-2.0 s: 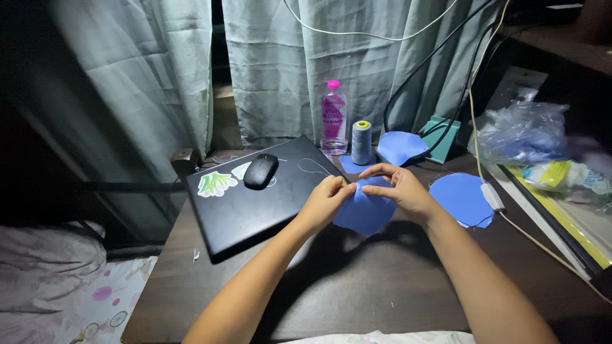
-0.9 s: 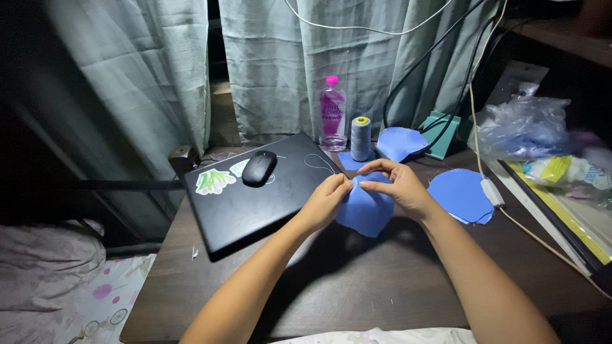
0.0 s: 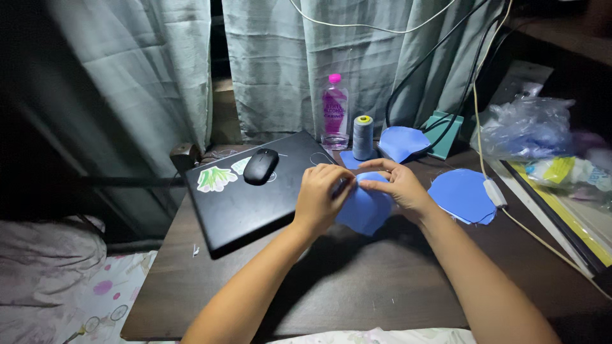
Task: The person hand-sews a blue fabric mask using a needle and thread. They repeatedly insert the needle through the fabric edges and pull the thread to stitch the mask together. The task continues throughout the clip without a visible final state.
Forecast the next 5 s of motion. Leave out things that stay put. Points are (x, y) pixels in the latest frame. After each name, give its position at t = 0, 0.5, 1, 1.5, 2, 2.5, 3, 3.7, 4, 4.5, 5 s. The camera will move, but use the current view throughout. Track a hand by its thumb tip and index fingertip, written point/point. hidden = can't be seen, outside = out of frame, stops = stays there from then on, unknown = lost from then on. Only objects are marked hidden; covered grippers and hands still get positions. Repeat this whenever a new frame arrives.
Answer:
blue fabric mask piece: (366, 205) (360, 198) (363, 198) (366, 200) (376, 196) (385, 197) (396, 200) (398, 196) (398, 188) (399, 191) (381, 197)
sewing needle with thread: (353, 179) (353, 174) (315, 149) (284, 130) (235, 117) (188, 123) (153, 130) (120, 133) (104, 141) (102, 143) (297, 136)
left hand: (353, 185)/(350, 180) (351, 176)/(350, 175) (314, 150)/(317, 150) (282, 134)/(284, 129) (241, 122)/(250, 119) (189, 123)/(201, 122) (154, 129)/(164, 129) (124, 139)/(135, 135) (109, 143)/(122, 140) (111, 144)/(120, 140) (282, 153)/(297, 134)
right hand: (364, 185)/(360, 168) (360, 180)/(357, 177) (361, 186)/(359, 180) (365, 180)/(363, 178) (374, 181)/(373, 174) (382, 180)/(382, 174) (392, 183)/(395, 170) (402, 181)/(397, 175) (409, 176)/(399, 172) (404, 174)/(401, 167) (381, 177)/(379, 174)

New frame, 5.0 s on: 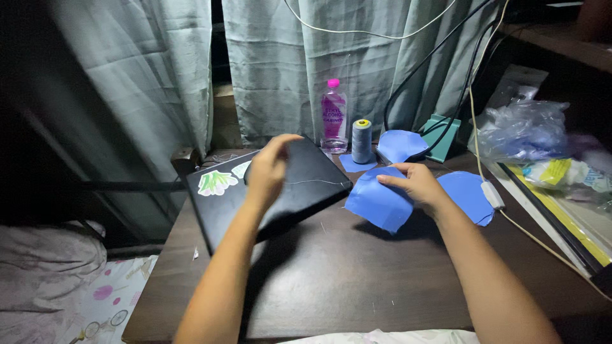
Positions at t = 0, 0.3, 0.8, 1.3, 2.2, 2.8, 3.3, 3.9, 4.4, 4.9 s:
blue fabric mask piece: (380, 201) (374, 207) (374, 207) (373, 207) (370, 213) (369, 211) (361, 194) (365, 213) (367, 205) (372, 211)
sewing needle with thread: (296, 140) (351, 181) (352, 183) (352, 184) (353, 187) (355, 188) (347, 177) (316, 159) (228, 144) (189, 146)
left hand: (282, 157)/(296, 138) (348, 190)/(348, 184) (346, 189)/(346, 184) (345, 191)/(346, 186) (350, 192)/(348, 190) (354, 187)/(356, 187) (343, 177)/(342, 176) (316, 158)/(321, 161) (228, 143)/(234, 143) (191, 145)/(195, 144)
right hand: (380, 181)/(378, 178) (371, 186)/(367, 182) (370, 186)/(367, 181) (370, 187)/(365, 183) (364, 190)/(359, 186) (365, 191)/(362, 186) (365, 194)/(358, 186) (360, 197)/(359, 185) (366, 187)/(365, 184) (368, 190)/(365, 186)

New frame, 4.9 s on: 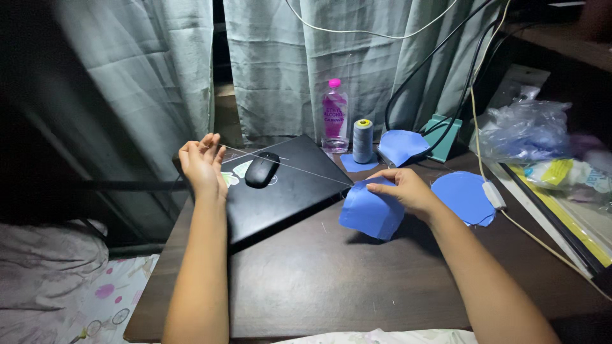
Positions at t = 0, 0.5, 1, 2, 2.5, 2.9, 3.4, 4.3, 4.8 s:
blue fabric mask piece: (372, 209) (380, 211) (388, 213) (394, 215) (377, 206) (369, 206) (367, 209) stops
sewing needle with thread: (190, 144) (163, 152) (154, 151) (147, 147) (331, 162) (348, 184) stops
left hand: (192, 143)/(196, 142) (167, 153)/(172, 154) (160, 148)/(168, 152) (155, 146)/(162, 149) (320, 168)/(328, 165) (346, 187)/(347, 187) (353, 186)/(340, 194) stops
right hand: (369, 189)/(365, 184) (373, 190)/(370, 187) (379, 194)/(376, 192) (384, 196)/(382, 192) (372, 186)/(371, 183) (367, 187)/(366, 184) (364, 190)/(361, 179) (362, 189)/(358, 172) (361, 189)/(356, 172)

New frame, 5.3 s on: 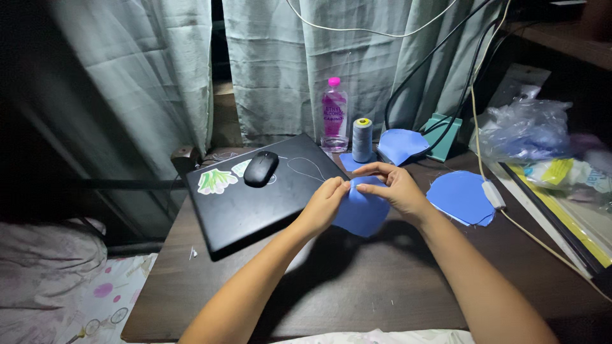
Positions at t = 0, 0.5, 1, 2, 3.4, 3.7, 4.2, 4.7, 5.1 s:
blue fabric mask piece: (362, 207) (365, 191) (363, 200) (370, 208) (390, 214) (392, 213) (393, 214) (381, 210) (376, 211)
sewing needle with thread: (348, 183) (344, 175) (349, 179) (238, 127) (156, 130) (151, 130) (160, 128) (307, 148) (354, 187)
left hand: (349, 182)/(344, 195) (348, 179)/(350, 179) (349, 188)/(348, 181) (237, 130)/(247, 129) (152, 132)/(159, 132) (147, 131)/(154, 131) (157, 128)/(163, 130) (302, 158)/(305, 147) (349, 196)/(351, 190)
right hand: (359, 190)/(355, 174) (368, 175)/(363, 168) (360, 185)/(355, 178) (366, 191)/(367, 185) (379, 198)/(381, 191) (383, 196)/(386, 187) (385, 196)/(387, 187) (375, 189)/(373, 186) (369, 191)/(366, 187)

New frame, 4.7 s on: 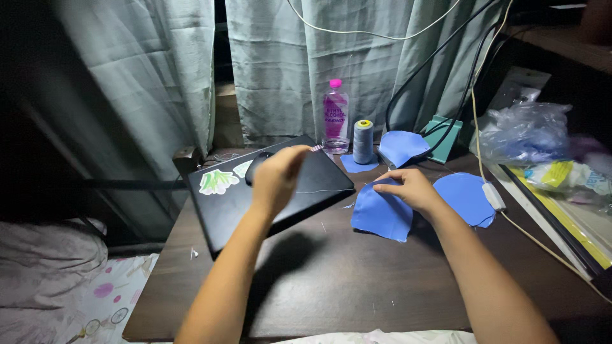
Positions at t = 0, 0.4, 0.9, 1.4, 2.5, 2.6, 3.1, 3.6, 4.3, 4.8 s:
blue fabric mask piece: (382, 211) (378, 212) (376, 212) (374, 212) (372, 216) (370, 213) (368, 211) (363, 206) (370, 209) (377, 213)
sewing needle with thread: (309, 148) (356, 188) (355, 187) (354, 187) (356, 188) (354, 186) (356, 189) (350, 188) (236, 143) (196, 137)
left hand: (304, 158)/(307, 147) (351, 197)/(353, 191) (349, 197)/(350, 192) (348, 197)/(349, 192) (346, 202)/(350, 194) (348, 195)/(350, 189) (356, 191)/(357, 187) (351, 188)/(352, 188) (240, 144)/(248, 145) (202, 141)/(209, 141)
right hand: (376, 190)/(375, 187) (370, 191)/(368, 188) (369, 193)/(367, 189) (368, 193)/(366, 189) (363, 194)/(360, 189) (365, 194)/(362, 190) (363, 196)/(359, 190) (366, 197)/(360, 191) (366, 193)/(364, 188) (369, 195)/(368, 190)

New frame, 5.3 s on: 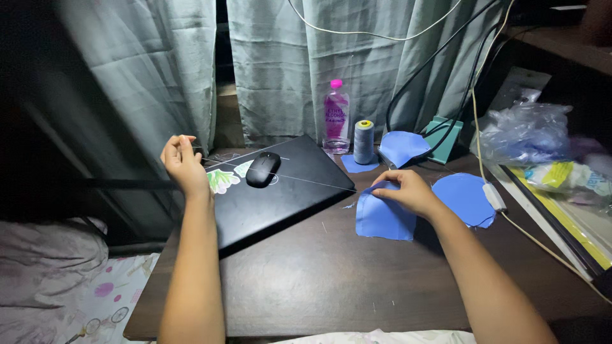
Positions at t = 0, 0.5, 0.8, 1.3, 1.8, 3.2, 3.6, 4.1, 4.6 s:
blue fabric mask piece: (385, 213) (392, 215) (394, 217) (394, 214) (377, 209) (363, 206) stops
sewing needle with thread: (182, 137) (180, 133) (180, 131) (187, 130) (332, 165) (353, 183) stops
left hand: (183, 139)/(190, 139) (177, 134)/(184, 137) (178, 132)/(182, 134) (184, 132)/(190, 133) (326, 167)/(329, 166) (354, 186)/(346, 192) (353, 185)/(345, 192) (353, 186)/(349, 192) (352, 185)/(350, 191)
right hand: (376, 195)/(375, 191) (379, 197)/(379, 193) (383, 199)/(382, 193) (381, 196)/(380, 189) (372, 190)/(371, 187) (365, 189)/(362, 175) stops

